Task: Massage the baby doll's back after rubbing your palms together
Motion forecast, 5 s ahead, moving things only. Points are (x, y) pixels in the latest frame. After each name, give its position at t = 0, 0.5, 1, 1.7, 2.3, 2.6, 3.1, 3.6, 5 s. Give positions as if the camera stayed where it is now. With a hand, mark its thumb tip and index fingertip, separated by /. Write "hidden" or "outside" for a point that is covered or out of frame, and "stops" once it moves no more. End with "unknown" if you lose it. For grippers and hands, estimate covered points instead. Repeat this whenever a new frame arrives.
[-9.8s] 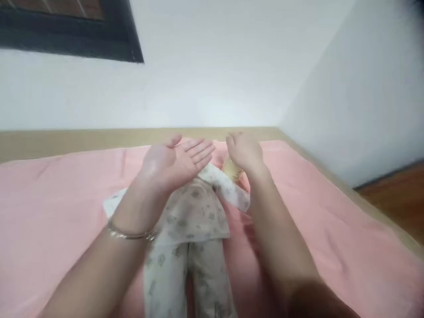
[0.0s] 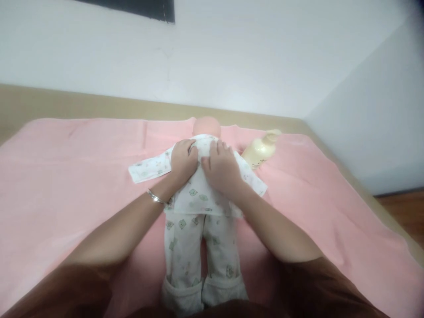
left hand: (193, 148)/(197, 143) (192, 149)/(197, 142) (192, 148)/(198, 143) (197, 144)/(200, 142) (198, 146)/(198, 147) (202, 152)/(205, 156) (201, 149)/(200, 155) (201, 148)/(203, 151) (200, 150)/(202, 157)
right hand: (205, 159)/(212, 143) (208, 150)/(212, 136) (205, 153)/(206, 139) (208, 149)/(209, 137) (211, 160)/(213, 158) (213, 148)/(214, 156) (212, 157)/(210, 162) (211, 151)/(211, 139) (213, 155)/(213, 159)

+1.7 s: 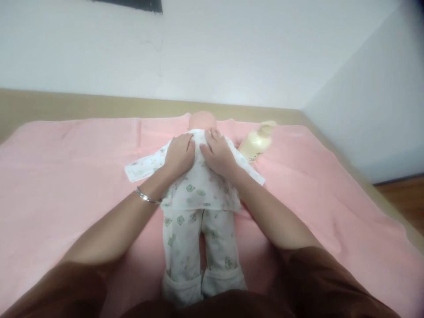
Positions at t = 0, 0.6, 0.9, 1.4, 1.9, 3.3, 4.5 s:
left hand: (191, 140)/(195, 138) (192, 142)/(194, 143) (197, 148)/(200, 152) (195, 145)/(195, 151) (196, 144)/(198, 147) (195, 147)/(197, 154) (197, 150)/(199, 156)
right hand: (203, 144)/(204, 132) (206, 156)/(208, 154) (207, 144)/(209, 151) (208, 153)/(206, 158) (206, 147)/(206, 135) (208, 151)/(208, 155) (205, 147)/(205, 138)

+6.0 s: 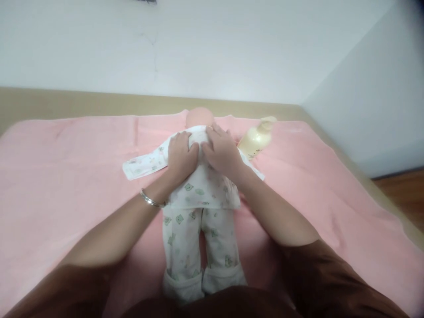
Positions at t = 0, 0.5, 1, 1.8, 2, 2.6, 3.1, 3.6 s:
left hand: (194, 144)/(195, 139) (191, 144)/(197, 141) (191, 143)/(197, 142) (192, 144)/(198, 143) (192, 144)/(197, 139) (225, 141)/(227, 126) (239, 92)/(258, 102) (187, 103)/(206, 106)
right hand: (205, 142)/(205, 132) (206, 144)/(202, 126) (207, 144)/(199, 127) (201, 150)/(195, 137) (226, 125)/(223, 100) (252, 101)/(247, 123) (259, 105)/(248, 119) (261, 109)/(251, 115)

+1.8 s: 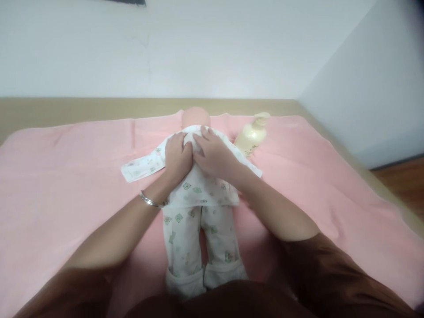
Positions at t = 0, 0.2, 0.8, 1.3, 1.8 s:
left hand: (188, 144)/(194, 143) (188, 144)/(193, 139) (220, 140)/(221, 124) (231, 90)/(251, 99) (179, 104)/(199, 106)
right hand: (197, 149)/(191, 137) (220, 123)/(215, 99) (244, 99)/(242, 121) (252, 102)/(242, 116) (254, 106)/(245, 112)

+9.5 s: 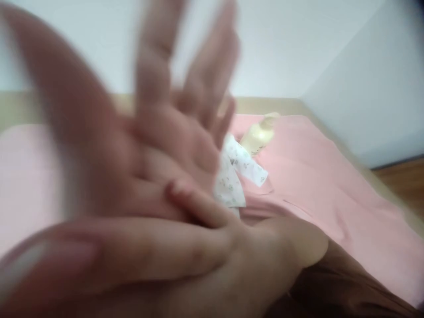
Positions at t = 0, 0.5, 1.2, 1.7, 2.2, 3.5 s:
baby doll in white patterned pajamas: (227, 184) (227, 184) (227, 184) (206, 190) (203, 191) (208, 188)

